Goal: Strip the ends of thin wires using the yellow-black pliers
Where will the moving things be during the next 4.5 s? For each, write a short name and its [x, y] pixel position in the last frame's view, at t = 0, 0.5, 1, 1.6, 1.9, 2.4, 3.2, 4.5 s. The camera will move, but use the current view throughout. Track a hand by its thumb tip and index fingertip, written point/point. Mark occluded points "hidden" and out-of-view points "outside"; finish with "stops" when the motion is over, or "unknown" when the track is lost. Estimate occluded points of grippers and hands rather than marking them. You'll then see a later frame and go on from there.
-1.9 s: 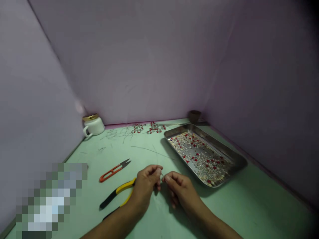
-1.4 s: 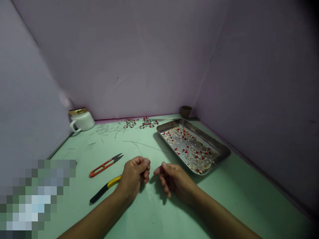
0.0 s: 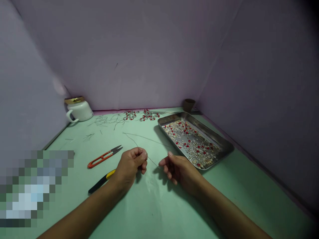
yellow-black pliers: [111, 175] [111, 175] [125, 173] [132, 183] [135, 177] [143, 180] [145, 180] [140, 177]
thin wire: [145, 153] [145, 154] [147, 142] [152, 141] [153, 140] [152, 140] [150, 141] [150, 144]
left hand: [151, 154]/[146, 159] [152, 157]/[149, 162] [123, 180]/[125, 178] [126, 191]/[128, 187] [129, 198]/[141, 185] [124, 213]/[149, 186] [127, 212]/[150, 191] [125, 204]/[144, 191]
right hand: [166, 153]/[160, 166] [157, 172]/[162, 177] [158, 162]/[156, 163] [162, 162]/[163, 164] [161, 161]/[162, 164] [161, 161]/[165, 166] [161, 162]/[164, 167] [181, 153]/[181, 148]

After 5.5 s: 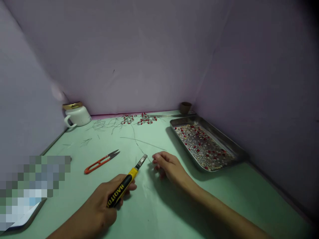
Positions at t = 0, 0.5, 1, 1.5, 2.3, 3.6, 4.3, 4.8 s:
left hand: [113, 213]/[136, 191] [113, 219]/[133, 200] [112, 215]/[127, 202] [109, 212]/[125, 197] [108, 219]/[122, 206] [103, 218]/[125, 198] [105, 217]/[124, 199] [109, 224]/[127, 208]
right hand: [155, 156]/[153, 159] [148, 162]/[148, 169] [148, 163]/[149, 168] [149, 162]/[148, 168] [147, 165]/[149, 170] stops

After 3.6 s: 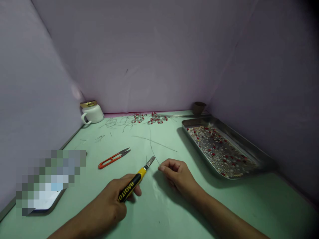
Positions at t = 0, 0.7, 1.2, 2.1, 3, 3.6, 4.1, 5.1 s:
left hand: [117, 213]/[137, 196] [119, 212]/[136, 197] [122, 220]/[139, 206] [119, 219]/[134, 207] [120, 215]/[133, 204] [122, 211]/[131, 199] [121, 218]/[133, 205] [124, 214]/[140, 199]
right hand: [159, 166]/[161, 171] [159, 167]/[161, 171] [159, 167]/[161, 170] [164, 167]/[163, 172] [163, 165]/[163, 173] [165, 160]/[160, 174] [164, 164]/[164, 175] [163, 163]/[161, 171]

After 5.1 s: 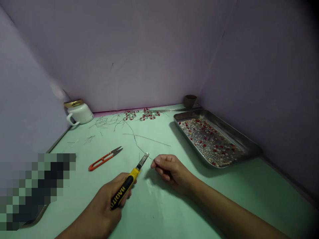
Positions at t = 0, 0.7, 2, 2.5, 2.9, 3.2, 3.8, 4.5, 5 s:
thin wire: [136, 143] [136, 144] [135, 144] [136, 142] [134, 146] [124, 150] [126, 147] stops
left hand: [114, 216]/[131, 198] [114, 219]/[129, 203] [115, 223]/[132, 208] [112, 221]/[138, 192] [112, 223]/[139, 196] [114, 224]/[138, 200] [116, 217]/[138, 198] [116, 221]/[138, 199] [117, 214]/[136, 199]
right hand: [154, 159]/[152, 168] [154, 160]/[153, 169] [156, 166]/[156, 169] [157, 163]/[157, 167] [157, 166]/[156, 170] [158, 167]/[158, 171] [156, 162]/[156, 166] stops

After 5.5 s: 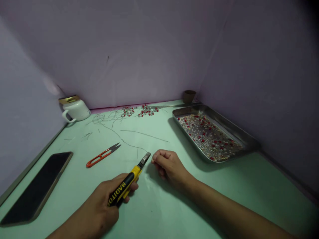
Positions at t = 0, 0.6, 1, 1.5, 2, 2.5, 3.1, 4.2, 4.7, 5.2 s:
yellow-black pliers: [130, 179] [132, 183] [128, 177] [128, 179] [130, 182] [127, 179] [117, 168] [126, 183] [128, 189] [118, 171]
thin wire: [124, 143] [121, 152] [121, 146] [121, 151] [124, 147] [130, 143] [130, 141] [149, 170] [156, 166] [170, 177]
left hand: [114, 213]/[135, 194] [115, 218]/[138, 193] [110, 212]/[138, 184] [113, 214]/[134, 191] [115, 217]/[140, 192] [113, 212]/[141, 176] [104, 198]/[127, 169] [100, 216]/[131, 200] [98, 223]/[137, 196] [109, 196]/[126, 180]
right hand: [153, 159]/[153, 163] [154, 159]/[153, 164] [157, 158]/[156, 162] [151, 159]/[153, 164] [151, 158]/[154, 164] [155, 153]/[158, 157] [155, 152]/[160, 158] [151, 155]/[149, 159] [152, 157]/[155, 162] [161, 165]/[161, 170]

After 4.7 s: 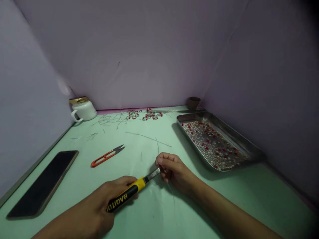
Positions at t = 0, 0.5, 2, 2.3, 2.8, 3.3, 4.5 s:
yellow-black pliers: [133, 191] [123, 172] [129, 180] stops
thin wire: [160, 169] [174, 182] [158, 161] [156, 161] [156, 161] stops
left hand: [103, 222]/[141, 198] [114, 196]/[130, 182] [116, 210]/[132, 196] [116, 213]/[132, 199] [116, 211]/[132, 197] [112, 213]/[133, 198] [112, 216]/[133, 198]
right hand: [157, 161]/[159, 166] [165, 169]/[165, 174] [154, 159]/[158, 164] [156, 163]/[157, 167] [156, 163]/[156, 167] [156, 164]/[156, 168] [154, 161]/[155, 167]

